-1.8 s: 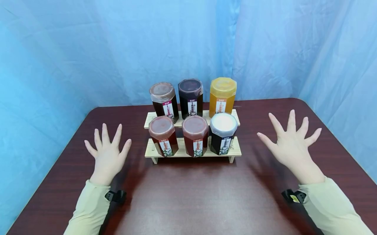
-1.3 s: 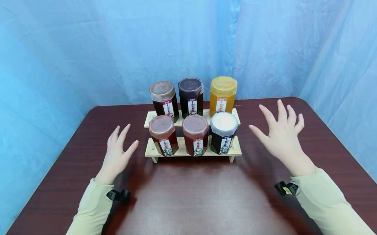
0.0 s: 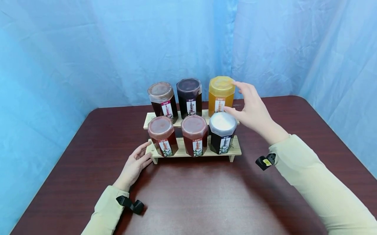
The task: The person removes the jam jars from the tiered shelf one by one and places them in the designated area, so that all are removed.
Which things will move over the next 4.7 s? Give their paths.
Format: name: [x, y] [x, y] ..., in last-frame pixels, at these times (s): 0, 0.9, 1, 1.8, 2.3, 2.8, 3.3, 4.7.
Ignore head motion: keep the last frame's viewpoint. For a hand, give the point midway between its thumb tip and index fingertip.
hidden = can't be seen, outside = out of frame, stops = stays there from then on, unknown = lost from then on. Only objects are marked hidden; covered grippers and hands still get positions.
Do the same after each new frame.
yellow jam jar: [221, 95] [221, 96] [221, 96] [222, 96] [228, 96] [233, 98] [246, 104] [303, 123]
right hand: [230, 96] [225, 94] [225, 94] [225, 94] [232, 94] [237, 95] [251, 100] [306, 116]

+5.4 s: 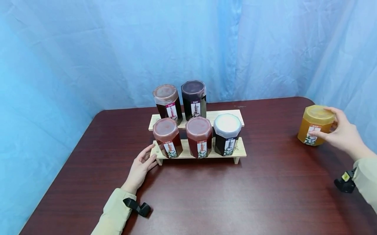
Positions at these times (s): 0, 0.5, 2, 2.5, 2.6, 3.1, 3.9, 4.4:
right hand: [317, 118] [322, 118] [323, 113] [315, 106] [309, 105] [271, 97] [218, 102] [203, 97]

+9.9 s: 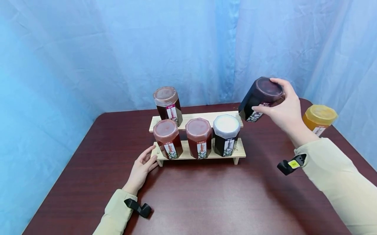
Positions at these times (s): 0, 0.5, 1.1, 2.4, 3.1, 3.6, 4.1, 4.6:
dark purple jam jar: [260, 99] [270, 109] [272, 122] [283, 130] [284, 129] [286, 128] stops
right hand: [263, 93] [271, 102] [273, 116] [284, 124] [286, 123] [288, 122] [289, 119] [290, 120]

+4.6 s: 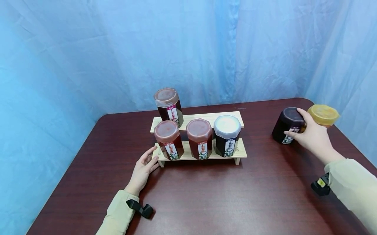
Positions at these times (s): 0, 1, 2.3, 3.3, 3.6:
right hand: [292, 120] [298, 120] [259, 108] [213, 98] [199, 97]

